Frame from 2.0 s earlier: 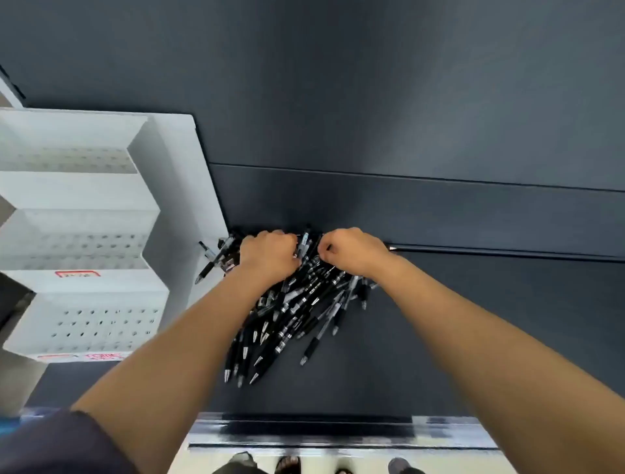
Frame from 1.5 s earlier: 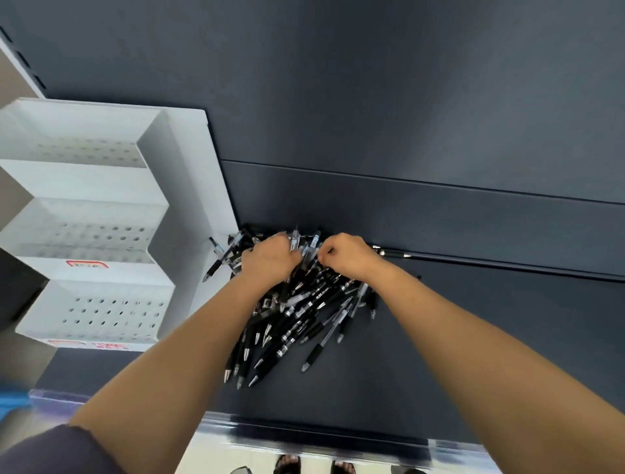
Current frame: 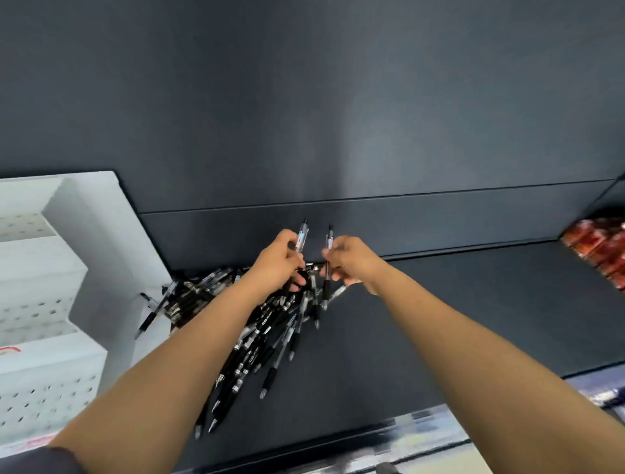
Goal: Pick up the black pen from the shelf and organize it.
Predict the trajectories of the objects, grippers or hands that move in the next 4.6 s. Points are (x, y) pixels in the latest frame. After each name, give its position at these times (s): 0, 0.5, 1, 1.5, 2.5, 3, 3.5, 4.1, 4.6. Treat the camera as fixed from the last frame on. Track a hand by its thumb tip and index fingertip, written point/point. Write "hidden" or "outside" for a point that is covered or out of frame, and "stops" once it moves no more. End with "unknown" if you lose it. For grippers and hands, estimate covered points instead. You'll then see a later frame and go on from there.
clear pen with black grip: (298, 254) (403, 267) (491, 268) (408, 291) (365, 288) stops
clear pen with black grip: (327, 264) (419, 263) (502, 265) (419, 287) (374, 298) (382, 282) stops
black pen with silver rings: hidden hidden hidden hidden hidden hidden hidden (257, 263) (288, 271)
black pen with silver rings: hidden hidden hidden hidden hidden hidden hidden (294, 270) (342, 272)
left hand: (298, 254)/(301, 244) (402, 260)/(399, 254) (483, 259)/(491, 256) (405, 277)/(401, 270) (311, 279)/(317, 276) (291, 287)/(292, 276) (278, 282)/(267, 279) (255, 271)/(251, 259) (278, 279)/(273, 282)
right hand: (323, 250)/(327, 254) (406, 247)/(399, 251) (481, 254)/(474, 254) (409, 288)/(402, 284) (363, 284)/(364, 283) (329, 280)/(324, 280) (310, 290)/(305, 296) (281, 279)/(286, 283) (324, 274)/(324, 271)

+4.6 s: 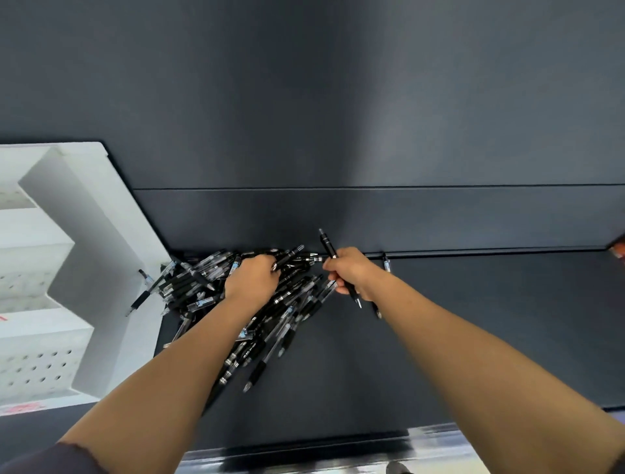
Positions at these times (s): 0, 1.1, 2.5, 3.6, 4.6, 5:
black pen with silver rings: (279, 263) (383, 215) (560, 278) stops
black pen with silver rings: (340, 269) (406, 242) (570, 279) stops
left hand: (276, 268)/(271, 271) (392, 214)/(395, 217) (557, 278)/(544, 259) (400, 274)/(388, 273) (272, 279)/(268, 268) (262, 278)/(260, 271)
right hand: (326, 266)/(326, 264) (391, 236)/(386, 240) (562, 278)/(557, 270) (419, 258)/(417, 258) (308, 263)/(297, 265) (300, 278)/(288, 268)

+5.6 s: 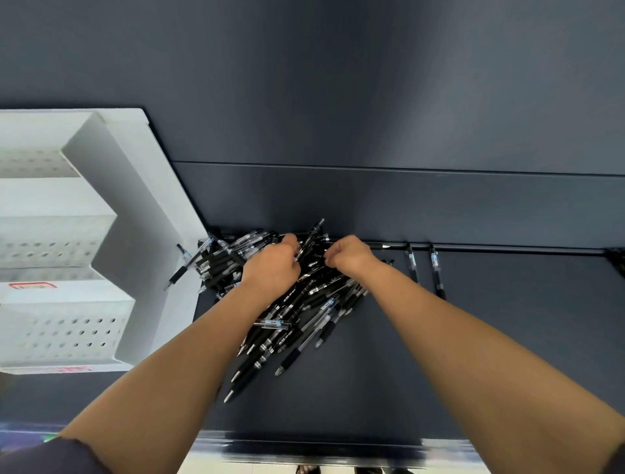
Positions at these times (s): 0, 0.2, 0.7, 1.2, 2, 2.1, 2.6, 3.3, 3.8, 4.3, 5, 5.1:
black pen with silver rings: (305, 245) (301, 245) (331, 225) (476, 237) (590, 294) (597, 295) (624, 295) stops
black pen with silver rings: hidden (310, 267) (343, 240) (492, 261) (623, 296) (616, 296) outside outside stops
left hand: (290, 259)/(292, 251) (288, 256)/(288, 249) (323, 231)/(319, 228) (467, 245)/(466, 248) (598, 289)/(588, 264) (607, 290)/(591, 266) outside/(610, 263) (617, 262)/(610, 262) (506, 285)/(490, 280) (355, 267)/(351, 260) (334, 257)/(334, 254) (339, 259)/(339, 257)
right hand: (325, 262)/(320, 260) (320, 255)/(320, 249) (367, 211)/(358, 207) (503, 247)/(502, 214) (620, 270)/(623, 251) (615, 277)/outside outside outside (501, 284)/(502, 278) (389, 249)/(382, 250) (372, 242)/(363, 249) (378, 245)/(368, 251)

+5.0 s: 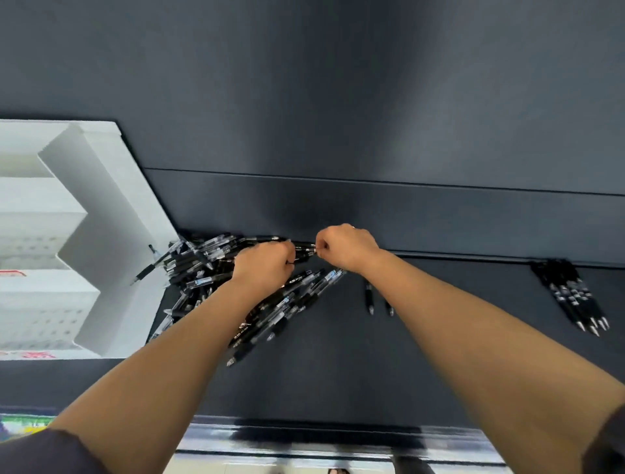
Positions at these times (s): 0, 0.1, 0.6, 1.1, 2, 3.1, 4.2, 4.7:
clear pen with black grip: (368, 292) (368, 292) (368, 292) (368, 292) (368, 292) (392, 286) (389, 280) (389, 280)
clear pen with black grip: (389, 307) (389, 307) (388, 294) (388, 282) (392, 286) (399, 285) (396, 279) (396, 279)
clear pen with black grip: hidden hidden (322, 283) (334, 283) (354, 282) (376, 289) (368, 280) (368, 280)
clear pen with black grip: hidden hidden (329, 281) (341, 282) (364, 284) (385, 287) (383, 280) (383, 280)
left hand: (287, 258)/(290, 255) (293, 260)/(295, 259) (320, 283)/(316, 277) (322, 286)/(323, 277) (367, 277)/(357, 273) (378, 273)/(370, 264) (253, 261)/(256, 262) (231, 268)/(250, 254)
right hand: (324, 246)/(317, 252) (329, 248)/(322, 254) (377, 276)/(372, 282) (382, 285)/(380, 283) (400, 277)/(402, 276) (403, 269)/(402, 269) (286, 258)/(280, 246) (270, 251)/(267, 250)

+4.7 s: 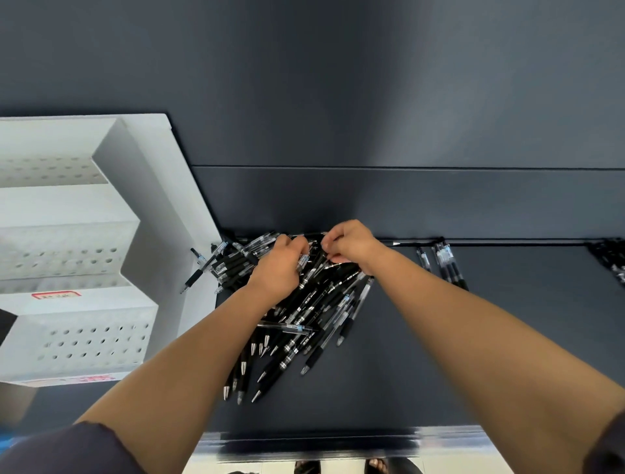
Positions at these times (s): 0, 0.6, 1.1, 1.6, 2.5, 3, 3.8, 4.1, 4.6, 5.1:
black pen with silver rings: (316, 259) (336, 247) (384, 258) (386, 256) (611, 272) (610, 281) (623, 280) (622, 278) stops
black pen with silver rings: hidden hidden hidden (359, 248) (559, 271) (582, 278) (608, 277) stops
left hand: (286, 269)/(304, 253) (331, 256)/(324, 256) (347, 273)/(341, 265) (355, 246)/(350, 239) (567, 262)/(568, 245) (590, 269)/(588, 261) (614, 275)/(614, 270) (611, 273)/(607, 268) (546, 280)/(538, 290) (371, 298)/(368, 300)
right hand: (324, 248)/(322, 247) (354, 218)/(352, 214) (384, 230)/(382, 238) (385, 237)/(381, 238) (615, 264)/(612, 263) (612, 268)/(605, 245) (624, 261)/(624, 242) (620, 258)/(619, 241) (550, 270)/(548, 265) (397, 284)/(396, 280)

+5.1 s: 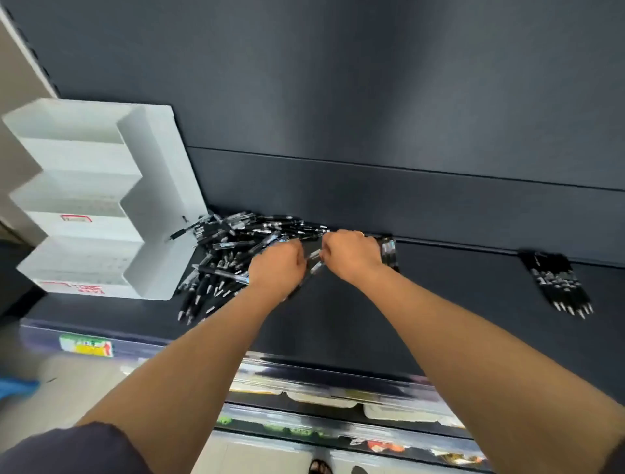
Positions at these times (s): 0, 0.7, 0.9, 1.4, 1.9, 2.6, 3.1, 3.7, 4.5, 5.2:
clear pen with black grip: (314, 269) (301, 281) (302, 275) (319, 269) (371, 260) (373, 265) (371, 260) stops
clear pen with black grip: hidden (279, 284) (287, 283) (306, 266) (345, 254) (368, 264) (365, 259) stops
left hand: (299, 253)/(298, 257) (287, 253)/(290, 249) (297, 256)/(299, 249) (300, 258)/(303, 254) (345, 252)/(343, 251) (370, 265)/(368, 261) (366, 262)/(361, 261) (311, 244)/(311, 237) (274, 253)/(274, 249) (274, 236)/(270, 231)
right hand: (323, 246)/(326, 247) (314, 254)/(313, 258) (310, 261)/(313, 257) (322, 254)/(324, 244) (376, 246)/(379, 238) (395, 256)/(392, 255) (388, 250)/(386, 243) (331, 231)/(329, 232) (305, 241)/(298, 244) (291, 248)/(280, 246)

